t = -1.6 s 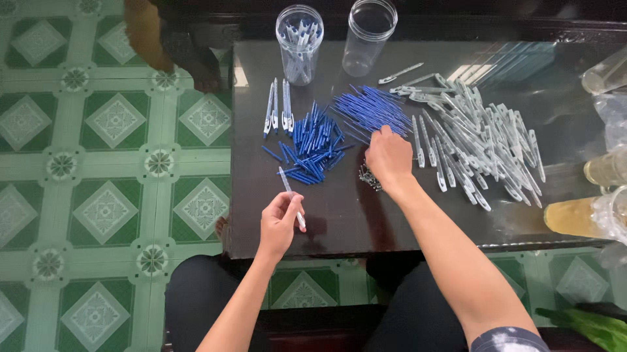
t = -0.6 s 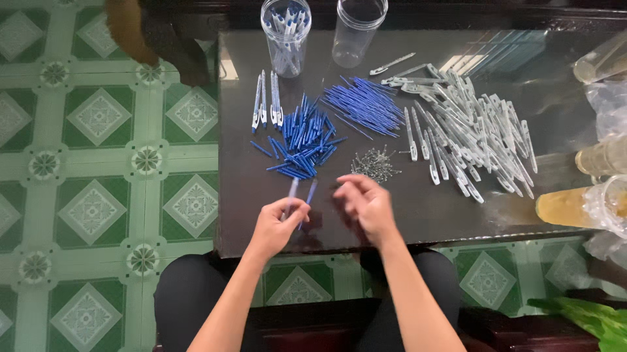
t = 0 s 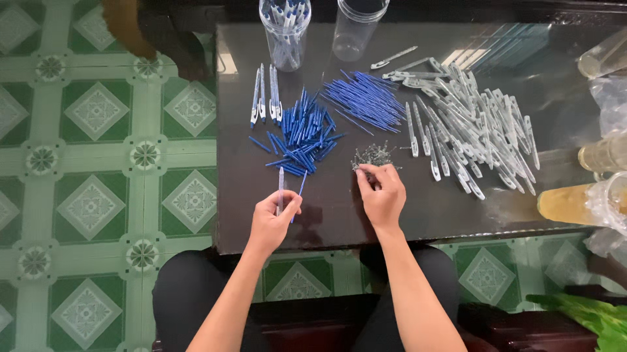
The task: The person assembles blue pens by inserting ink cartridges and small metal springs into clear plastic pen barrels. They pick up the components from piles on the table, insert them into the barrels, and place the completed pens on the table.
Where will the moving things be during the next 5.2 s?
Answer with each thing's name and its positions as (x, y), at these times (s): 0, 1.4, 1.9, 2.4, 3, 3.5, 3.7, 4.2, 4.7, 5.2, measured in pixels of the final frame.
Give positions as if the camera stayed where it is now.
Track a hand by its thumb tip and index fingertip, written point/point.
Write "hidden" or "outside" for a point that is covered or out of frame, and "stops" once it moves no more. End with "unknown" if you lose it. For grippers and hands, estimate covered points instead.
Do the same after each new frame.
clear plastic pen barrel: (280, 196) (328, 169) (334, 165) (333, 168) (331, 171) (333, 176) (335, 177) (340, 177) (333, 172) (334, 174)
thin blue ink cartridge: (299, 195) (327, 169) (333, 165) (333, 166) (330, 169) (333, 173) (334, 174) (338, 174) (332, 169) (334, 171)
small metal spring: (359, 168) (349, 176) (354, 176) (350, 179) (350, 178) (350, 180) (352, 179) (357, 177) (349, 176) (355, 178)
left hand: (298, 201)/(300, 204) (347, 176)/(346, 175) (349, 176)/(347, 179) (347, 179)/(345, 180) (346, 181)/(345, 180) (345, 182)/(344, 181) (346, 183)/(344, 182) (351, 183)/(349, 182) (345, 182)/(345, 179) (351, 185)/(351, 181)
right hand: (361, 172)/(361, 168) (357, 182)/(354, 179) (360, 176)/(353, 183) (352, 182)/(347, 186) (357, 180)/(348, 185) (355, 178)/(347, 187) (357, 176)/(349, 190) (360, 173)/(349, 193) (352, 179)/(348, 179) (359, 171)/(349, 184)

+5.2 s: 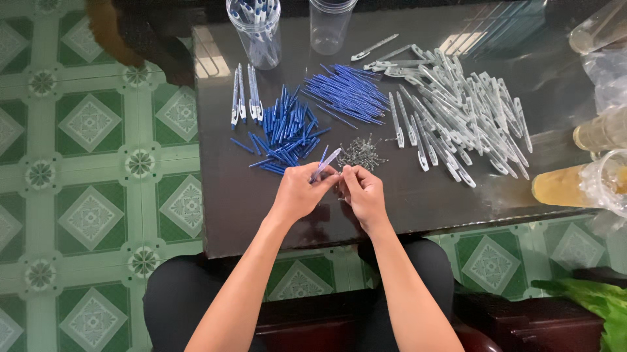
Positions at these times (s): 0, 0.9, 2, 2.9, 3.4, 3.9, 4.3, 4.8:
clear plastic pen barrel: (318, 170) (315, 165) (276, 204) (274, 204) (277, 203) (254, 187) stops
thin blue ink cartridge: (318, 167) (314, 163) (304, 199) (302, 199) (296, 202) (293, 233) (298, 231) (297, 221)
small metal spring: (341, 173) (356, 168) (318, 189) (317, 188) (302, 199) hidden hidden hidden
left hand: (336, 180)/(336, 177) (324, 165)/(326, 160) (299, 207)/(297, 211) (298, 208)/(297, 211) (301, 209)/(297, 212) (253, 186)/(264, 175) (262, 188)/(269, 177) (261, 187)/(266, 188)
right hand: (346, 166)/(337, 179) (361, 164)/(364, 164) (325, 187)/(325, 180) (328, 185)/(327, 177) (305, 200)/(303, 196) (287, 226)/(279, 221) (291, 222)/(286, 217) (292, 213)/(289, 210)

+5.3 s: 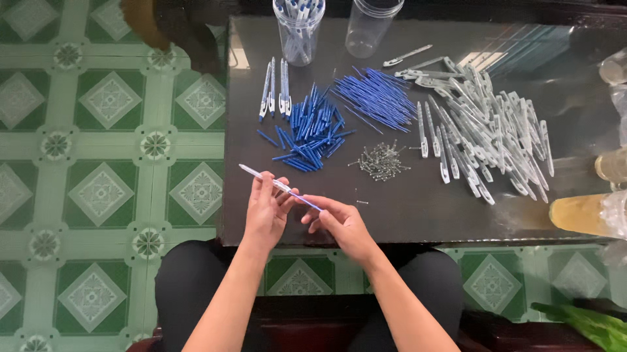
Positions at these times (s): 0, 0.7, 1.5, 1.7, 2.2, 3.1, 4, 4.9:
clear plastic pen barrel: (268, 180) (278, 181) (277, 183) (277, 181) (277, 181) (274, 182) (281, 183) (288, 184)
thin blue ink cartridge: (302, 200) (295, 194) (291, 195) (292, 193) (292, 192) (288, 191) hidden hidden
blue plastic pen plunger: hidden hidden (330, 144) (331, 144) (346, 164) (327, 206) (316, 211) (308, 214)
left hand: (265, 175)/(270, 177) (282, 180)/(284, 181) (280, 181)/(283, 183) (280, 180)/(284, 182) (281, 179)/(285, 181) (277, 179)/(281, 181) (287, 183)/(292, 183) (292, 186)/(300, 187)
right hand: (318, 211)/(303, 195) (427, 161)/(431, 159) (325, 152)/(323, 144) (327, 150)/(326, 148) (352, 174)/(348, 161) (322, 211)/(322, 207) (320, 212)/(314, 207) (307, 215)/(309, 215)

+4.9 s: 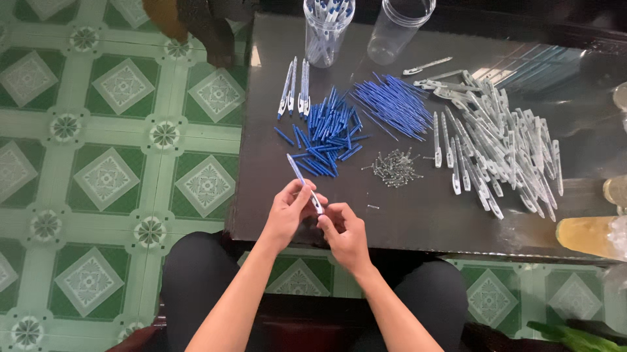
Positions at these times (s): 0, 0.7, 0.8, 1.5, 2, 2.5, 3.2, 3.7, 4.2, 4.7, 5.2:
clear plastic pen barrel: (305, 184) (303, 181) (302, 181) (296, 179) (301, 179) (302, 182) (298, 179) (303, 182) (298, 177) (299, 177) (261, 103)
left hand: (309, 186)/(316, 188) (307, 185)/(316, 187) (307, 185)/(318, 184) (302, 190)/(312, 181) (310, 194)/(318, 185) (314, 198)/(320, 190) (310, 194)/(316, 183) (317, 197)/(323, 189) (308, 192)/(314, 182) (309, 193)/(315, 184) (266, 127)/(263, 121)
right hand: (320, 216)/(323, 216) (324, 215)/(321, 215) (327, 213)/(322, 213) stops

